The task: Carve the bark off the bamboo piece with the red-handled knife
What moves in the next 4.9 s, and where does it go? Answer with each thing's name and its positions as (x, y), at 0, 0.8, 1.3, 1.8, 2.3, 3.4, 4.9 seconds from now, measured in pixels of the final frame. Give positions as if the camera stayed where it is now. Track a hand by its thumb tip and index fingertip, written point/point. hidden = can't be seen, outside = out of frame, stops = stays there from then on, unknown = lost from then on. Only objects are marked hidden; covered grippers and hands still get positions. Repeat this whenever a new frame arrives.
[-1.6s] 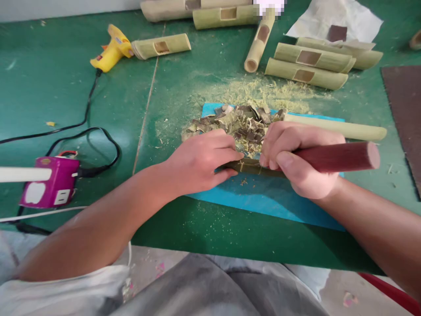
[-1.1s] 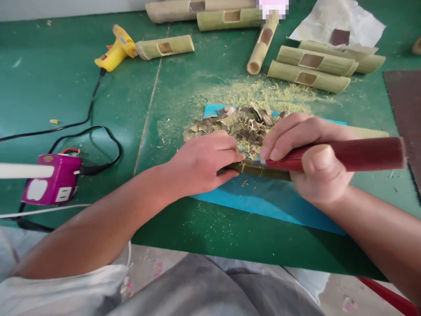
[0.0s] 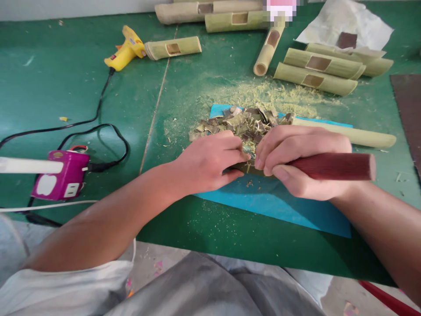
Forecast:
red-handled carving knife: (312, 166) (310, 161) (329, 161) (353, 157) (318, 155) (312, 156) (348, 156)
right hand: (264, 172)/(271, 185) (264, 170)/(272, 175) (274, 159)/(289, 177) (341, 137)/(334, 174) (304, 168)/(273, 171) (284, 171)/(269, 167) (356, 130)/(317, 164)

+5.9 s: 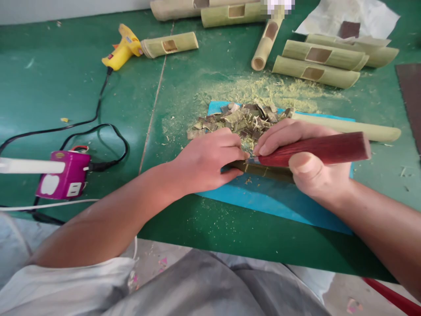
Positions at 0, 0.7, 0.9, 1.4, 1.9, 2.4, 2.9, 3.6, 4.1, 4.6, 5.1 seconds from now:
red-handled carving knife: (309, 152) (313, 157) (313, 156) (314, 158) (314, 157) (313, 158) (315, 172) (330, 178) (337, 178) (329, 168) (317, 162)
right hand: (286, 166)/(265, 161) (275, 153)/(274, 169) (275, 152)/(273, 168) (276, 157)/(267, 166) (278, 155)/(269, 165) (269, 157)/(269, 168) (269, 176)/(278, 187) (291, 174)/(292, 192) (306, 173)/(301, 193) (305, 170)/(275, 172) (290, 165)/(263, 167)

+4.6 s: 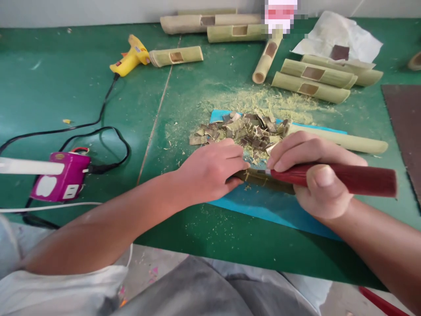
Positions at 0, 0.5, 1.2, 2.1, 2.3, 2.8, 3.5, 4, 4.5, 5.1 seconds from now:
red-handled carving knife: (324, 176) (313, 171) (305, 184) (322, 172) (320, 176) (322, 181) (301, 203) (298, 139) (305, 138) (291, 154)
left hand: (241, 174)/(245, 170) (244, 176)/(243, 173) (242, 176)/(241, 174) (243, 177)/(241, 174) (241, 176)/(240, 176) (242, 177)/(240, 174) (243, 176)/(238, 176) (240, 172)/(240, 170) stops
right hand: (302, 178)/(275, 179) (289, 173)/(264, 174) (262, 178)/(266, 193) (286, 162)/(282, 179) (286, 167)/(282, 185) (283, 172)/(277, 191) (256, 183)/(267, 198) (272, 131)/(273, 151) (273, 130)/(273, 149) (252, 157)/(262, 169)

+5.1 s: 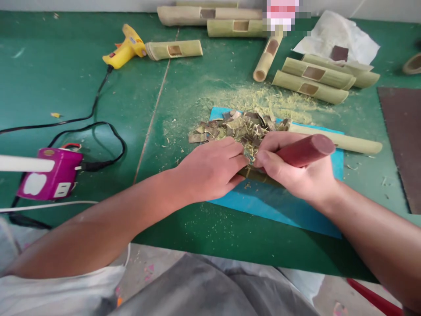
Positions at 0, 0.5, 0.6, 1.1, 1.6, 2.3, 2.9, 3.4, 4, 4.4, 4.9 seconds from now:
red-handled carving knife: (293, 154) (311, 146) (310, 153) (291, 198) (334, 142) (389, 143) (315, 164) (225, 143) (202, 152) (203, 152) (198, 159)
dark green bamboo piece with bark: (261, 176) (262, 179) (261, 176) (254, 171) (264, 174) (261, 161) (257, 171) (258, 170) (247, 168) stops
left hand: (242, 172)/(240, 168) (234, 162)/(235, 164) (235, 160)/(235, 162) (234, 167)/(230, 168) (236, 156)/(235, 162) (253, 169)/(235, 155) (269, 188)/(260, 145) (246, 158)/(232, 131) (238, 150)/(230, 152) (240, 150)/(234, 153) (234, 155)/(234, 158)
right hand: (254, 157)/(263, 169) (260, 137)/(275, 166) (256, 148)/(272, 172) (250, 188)/(262, 203) (303, 123)/(314, 152) (377, 104)/(361, 155) (286, 161)/(263, 126) (261, 209)/(262, 123) (251, 171)/(255, 165) (249, 174)/(253, 168) (246, 176)/(251, 168)

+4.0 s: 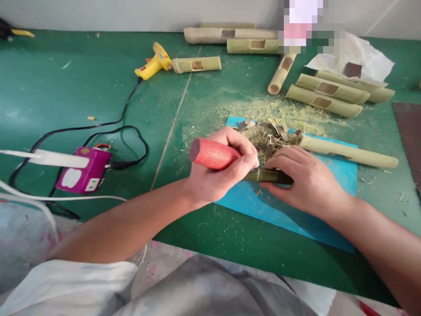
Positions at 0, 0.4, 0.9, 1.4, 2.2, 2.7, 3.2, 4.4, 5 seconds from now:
red-handled carving knife: (225, 158) (225, 158) (221, 164) (231, 169) (246, 151) (243, 147) (243, 148) (242, 147) (249, 156)
dark green bamboo piece with bark: (259, 175) (258, 176) (258, 177) (261, 176) (256, 170) (254, 173) (253, 172) (248, 170) (252, 173)
left hand: (259, 158)/(250, 160) (261, 158)/(253, 161) (254, 162)/(253, 165) (261, 170)/(256, 175) (281, 143)/(260, 152) (278, 145)/(260, 154) (270, 147)/(257, 157) (269, 145)/(258, 160) (274, 151)/(259, 156)
right hand: (263, 178)/(267, 172) (261, 180)/(266, 175) (258, 182)/(263, 175) (260, 180)/(265, 179) (260, 178)/(267, 176) (258, 179)/(263, 179) (256, 178)/(260, 178) (253, 178)/(259, 174) (253, 177)/(256, 171)

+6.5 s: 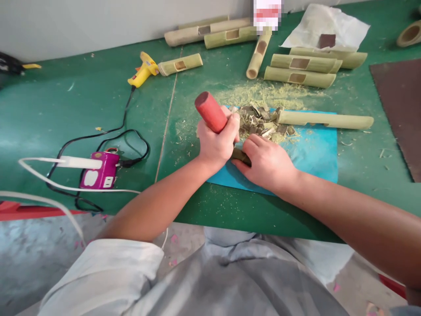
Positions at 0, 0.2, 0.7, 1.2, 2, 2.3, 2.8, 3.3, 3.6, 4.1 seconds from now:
red-handled carving knife: (216, 121) (207, 121) (220, 122) (215, 120) (216, 121) (215, 122) (222, 127) (207, 119) (213, 121) (222, 128)
left hand: (243, 111)/(232, 138) (230, 106)/(221, 132) (242, 113)/(236, 133) (240, 109)/(233, 130) (239, 108)/(232, 129) (237, 108)/(232, 130) (242, 114)/(237, 134) (226, 97)/(222, 129) (234, 101)/(230, 129) (241, 113)/(237, 132)

